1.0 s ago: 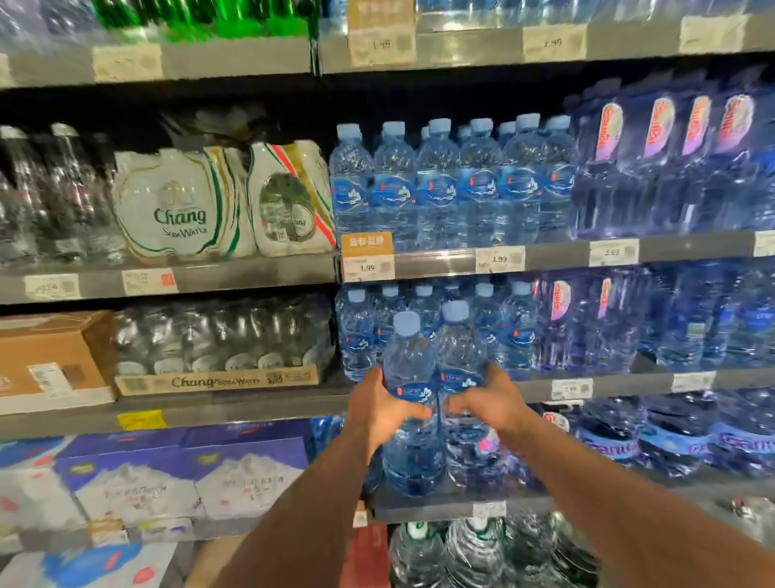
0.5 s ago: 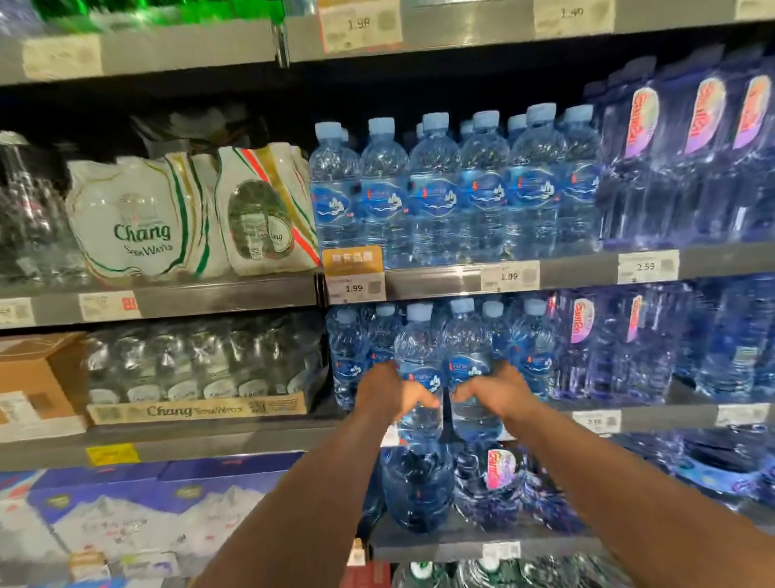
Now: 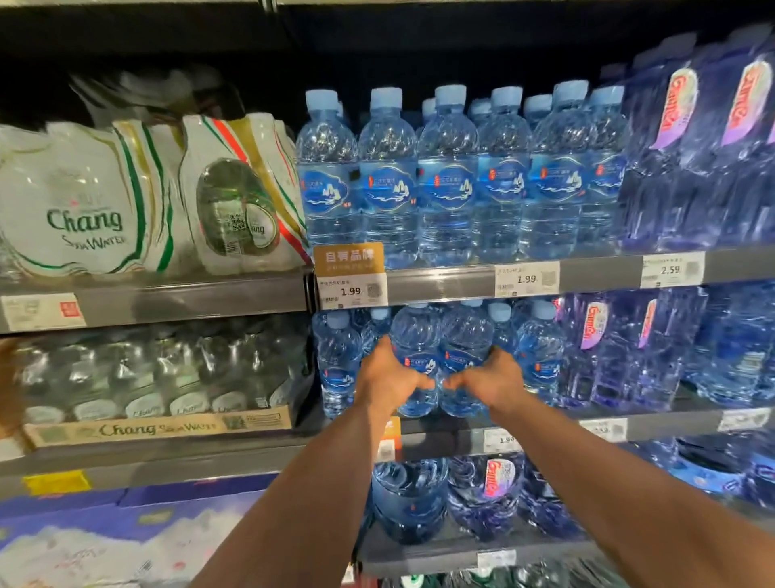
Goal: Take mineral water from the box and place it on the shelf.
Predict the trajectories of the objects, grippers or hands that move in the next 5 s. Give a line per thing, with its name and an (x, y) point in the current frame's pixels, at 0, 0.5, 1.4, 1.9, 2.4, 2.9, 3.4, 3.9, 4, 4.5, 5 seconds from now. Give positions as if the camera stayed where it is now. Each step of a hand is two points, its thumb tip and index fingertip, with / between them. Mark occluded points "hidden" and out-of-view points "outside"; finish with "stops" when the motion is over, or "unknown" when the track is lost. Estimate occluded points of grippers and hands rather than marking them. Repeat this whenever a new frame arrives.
small blue-capped water bottle: (466, 356) (457, 362) (450, 365) stops
left hand: (435, 383)/(403, 356) (428, 392)/(398, 369) (425, 393)/(387, 362) (426, 393)/(385, 358) (418, 394)/(391, 377) (409, 433)/(406, 415) outside/(358, 582) outside outside outside outside
right hand: (441, 387)/(473, 364) (438, 388)/(475, 362) (440, 390)/(458, 373) (442, 391)/(468, 379) (443, 396)/(467, 391) (474, 428)/(481, 424) (400, 569)/(423, 555) outside outside outside outside

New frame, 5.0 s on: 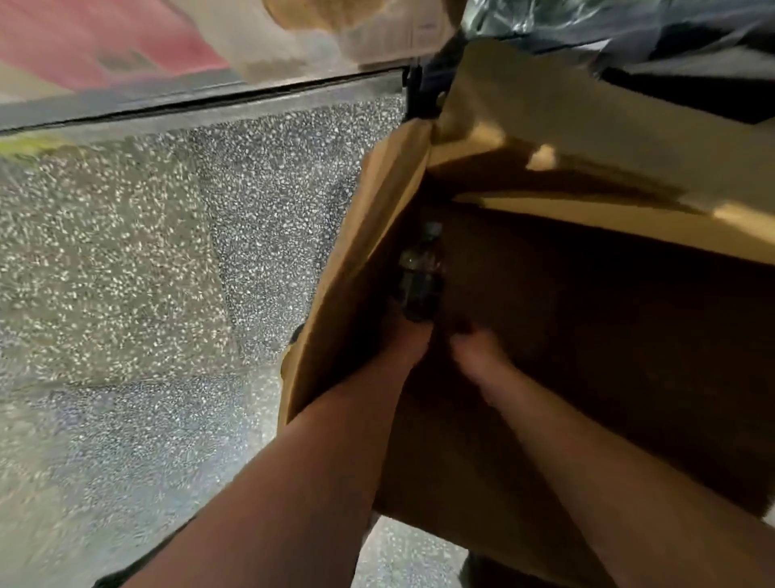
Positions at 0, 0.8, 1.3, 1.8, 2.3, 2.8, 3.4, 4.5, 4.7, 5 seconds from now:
small blue-capped water bottle: (420, 284) (443, 288) (602, 462) hidden hidden hidden hidden hidden hidden hidden
left hand: (430, 313)/(399, 289) (488, 317)/(452, 300) (697, 547)/(625, 459) unknown
right hand: (447, 337)/(452, 333) (472, 337)/(463, 310) outside/(545, 492) unknown

